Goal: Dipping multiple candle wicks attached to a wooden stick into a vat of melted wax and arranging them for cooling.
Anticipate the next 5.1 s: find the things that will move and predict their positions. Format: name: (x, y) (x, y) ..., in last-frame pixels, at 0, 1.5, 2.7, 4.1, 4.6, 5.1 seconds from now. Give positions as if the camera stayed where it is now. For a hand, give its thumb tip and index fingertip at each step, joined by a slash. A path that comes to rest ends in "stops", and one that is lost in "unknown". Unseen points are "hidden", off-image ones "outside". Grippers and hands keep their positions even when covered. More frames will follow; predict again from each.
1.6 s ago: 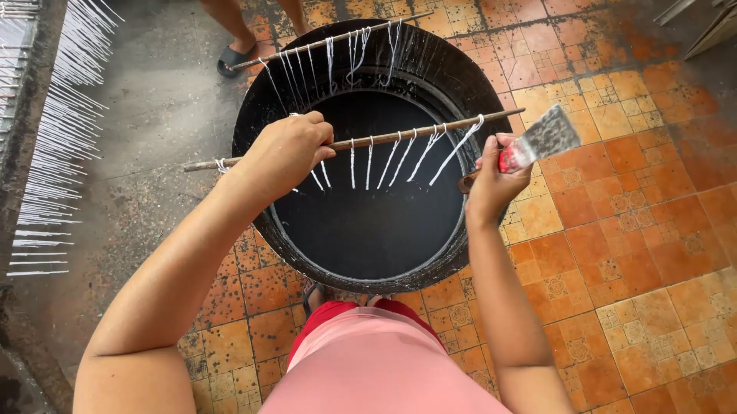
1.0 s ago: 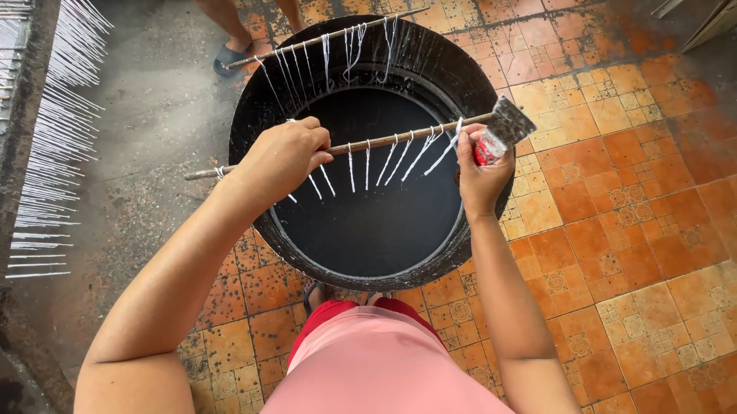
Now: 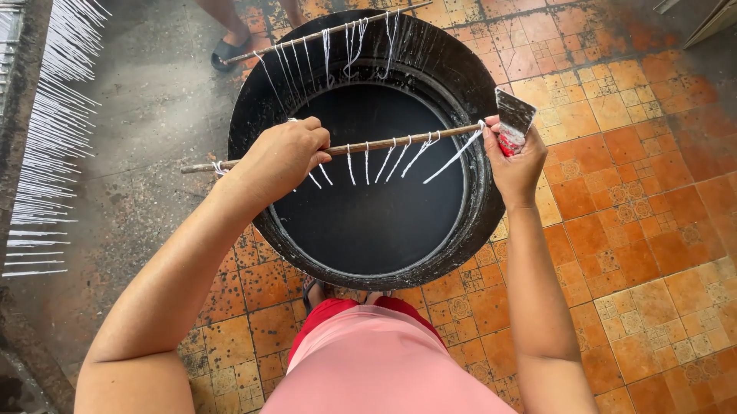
wooden stick with white wicks: (352, 148) (351, 146) (360, 150) (366, 151) stops
metal scraper with red and wood handle: (511, 132) (492, 133) (476, 138) (486, 143) (500, 145) (502, 146)
left hand: (328, 158)/(323, 155) (332, 151)/(324, 146) (338, 156)/(332, 149) (342, 158)/(336, 152) stops
right hand: (484, 126)/(491, 131) (472, 137)/(476, 134) (457, 145)/(467, 140) (471, 150)/(480, 148) (489, 152)/(497, 146) (486, 152)/(495, 147)

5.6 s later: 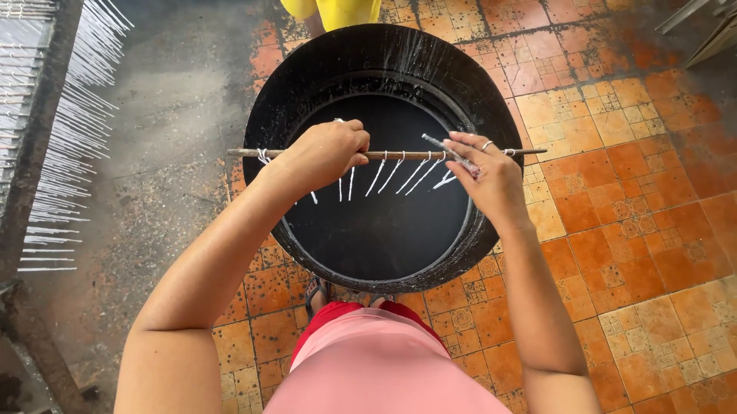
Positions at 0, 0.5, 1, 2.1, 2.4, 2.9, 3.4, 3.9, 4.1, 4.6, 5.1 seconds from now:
metal scraper with red and wood handle: (456, 156) (469, 154) (470, 153) (481, 155) (485, 160) (489, 163) (493, 158) (499, 148) (584, 157) (536, 175) (542, 179)
left hand: (366, 161)/(357, 156) (364, 161)/(355, 154) (377, 161)/(369, 150) (324, 158)/(325, 144) (282, 149)/(291, 145) (309, 156)/(313, 158) (291, 157)/(295, 149) (281, 153)/(289, 150) (272, 153)/(281, 153) (267, 164)/(278, 166) (267, 166)/(278, 170)
right hand: (447, 165)/(444, 146) (460, 164)/(461, 153) (463, 166)/(466, 153) (470, 170)/(481, 163) (473, 173)/(485, 168) (475, 178)/(486, 171) (486, 173)/(491, 159) (480, 165)/(489, 147) (546, 145)/(556, 146) (514, 159)/(517, 158) (521, 164)/(520, 167)

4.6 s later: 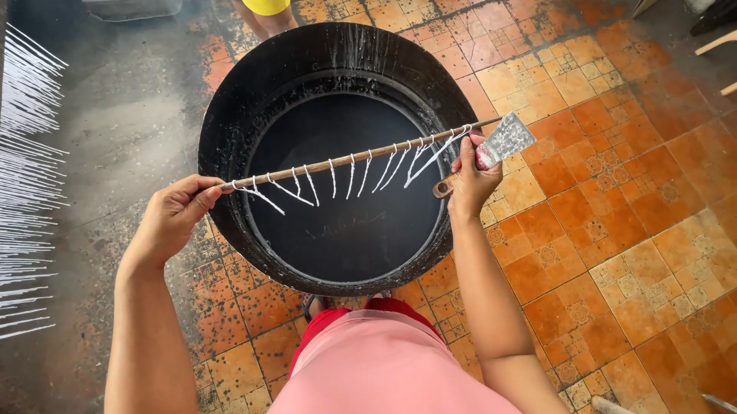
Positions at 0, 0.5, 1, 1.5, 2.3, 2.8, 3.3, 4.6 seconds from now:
wooden stick with white wicks: (346, 160) (348, 164) (351, 165) (354, 167) (350, 165) (353, 164) (357, 163) (358, 172)
metal scraper with red and wood handle: (491, 153) (497, 156) (499, 151) (494, 148) (511, 148) (510, 150) (503, 151) (481, 162)
right hand: (467, 141)/(470, 139) (475, 144)/(474, 148) (473, 144)/(486, 141) (463, 145)/(472, 143) (487, 142)/(487, 140) (485, 142)/(486, 141) (479, 144)/(473, 131) (458, 163)/(459, 164)

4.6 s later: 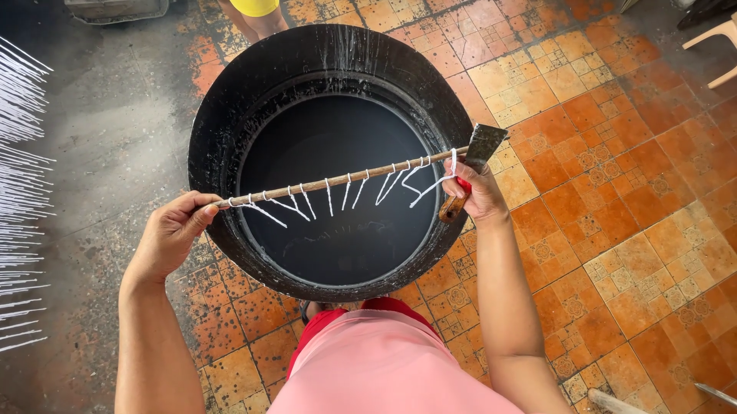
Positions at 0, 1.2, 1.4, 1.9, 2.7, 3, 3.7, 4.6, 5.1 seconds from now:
wooden stick with white wicks: (350, 177) (342, 176) (340, 175) (342, 173) (340, 162) (335, 156) (328, 152) (329, 176) (332, 180)
metal scraper with red and wood handle: (473, 164) (491, 157) (499, 154) (472, 152) (434, 170) (417, 179) (419, 214) (457, 143) (456, 147)
left hand: (213, 208)/(226, 204) (211, 209)/(220, 207) (208, 208)/(217, 208) (204, 208)/(217, 204) (188, 205)/(198, 203) (173, 204)/(187, 200) (163, 211)/(176, 210) (176, 225)/(188, 222) (181, 224)/(195, 220)
right hand: (451, 167)/(452, 167) (462, 147)/(467, 143) (468, 144)/(474, 138) (452, 149)/(449, 143) (430, 179)/(437, 176) (417, 192)/(426, 189) (421, 233)/(422, 228) (434, 143)/(433, 140) (436, 147)/(433, 148)

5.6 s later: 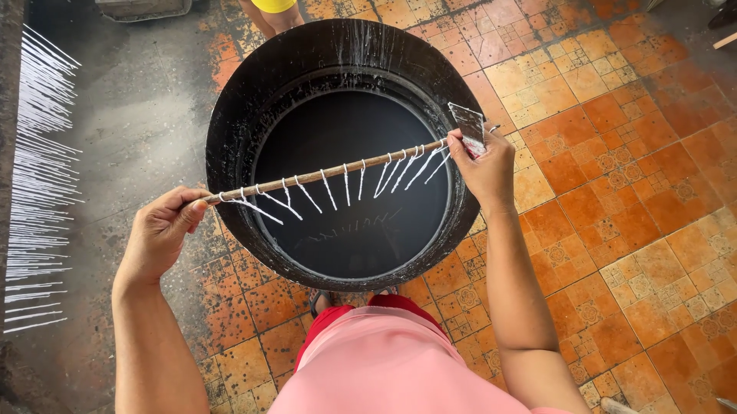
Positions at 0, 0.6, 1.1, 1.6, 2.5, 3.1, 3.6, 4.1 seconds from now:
wooden stick with white wicks: (348, 168) (350, 169) (354, 168) (356, 164) (346, 159) (348, 155) stops
metal scraper with red and wood handle: (471, 137) (459, 138) (487, 164) (468, 177) (428, 169) (437, 181) (472, 166) (474, 153)
right hand: (452, 136)/(449, 137) (427, 154)/(453, 147) (461, 157)/(463, 156) (462, 180)/(466, 169) (432, 179)/(439, 172) (442, 178)/(448, 175) (449, 157)/(453, 146) (447, 137)/(452, 138)

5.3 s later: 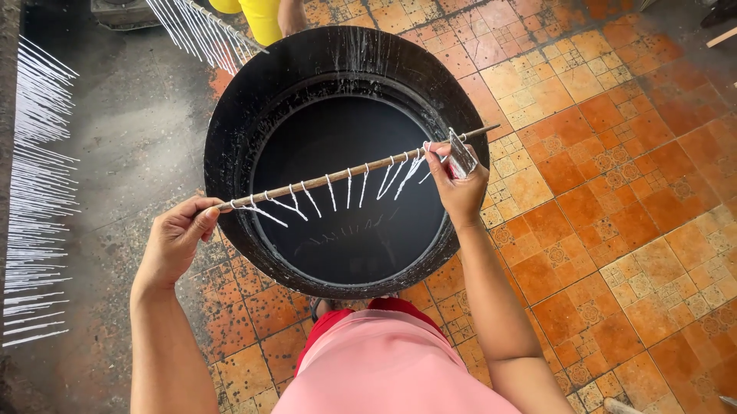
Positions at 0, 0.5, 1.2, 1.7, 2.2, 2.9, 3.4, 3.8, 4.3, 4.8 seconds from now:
wooden stick with white wicks: (351, 171) (354, 171) (361, 167) (364, 169) (364, 168) (365, 165) (364, 159) (363, 168) (356, 156) (353, 161)
metal scraper with red and wood handle: (461, 160) (480, 165) (494, 161) (478, 162) (476, 162) (488, 165) (481, 164) (488, 156) (459, 171) (446, 162)
left hand: (214, 210)/(228, 208) (213, 212)/(228, 209) (222, 205)/(233, 205) (227, 205)/(237, 206) (228, 204)/(237, 205) (227, 201)/(238, 203) (223, 197)/(235, 200) (228, 202)/(239, 202) (208, 200)/(221, 200) (204, 205)/(216, 204)
right hand: (428, 152)/(434, 153) (450, 157)/(460, 153) (468, 146)/(478, 147) (440, 153)/(450, 154) (435, 152)/(447, 154) (458, 146)/(468, 154) (451, 149)/(457, 155) (456, 142)/(466, 143) (453, 175)/(459, 166) (438, 158)/(443, 156)

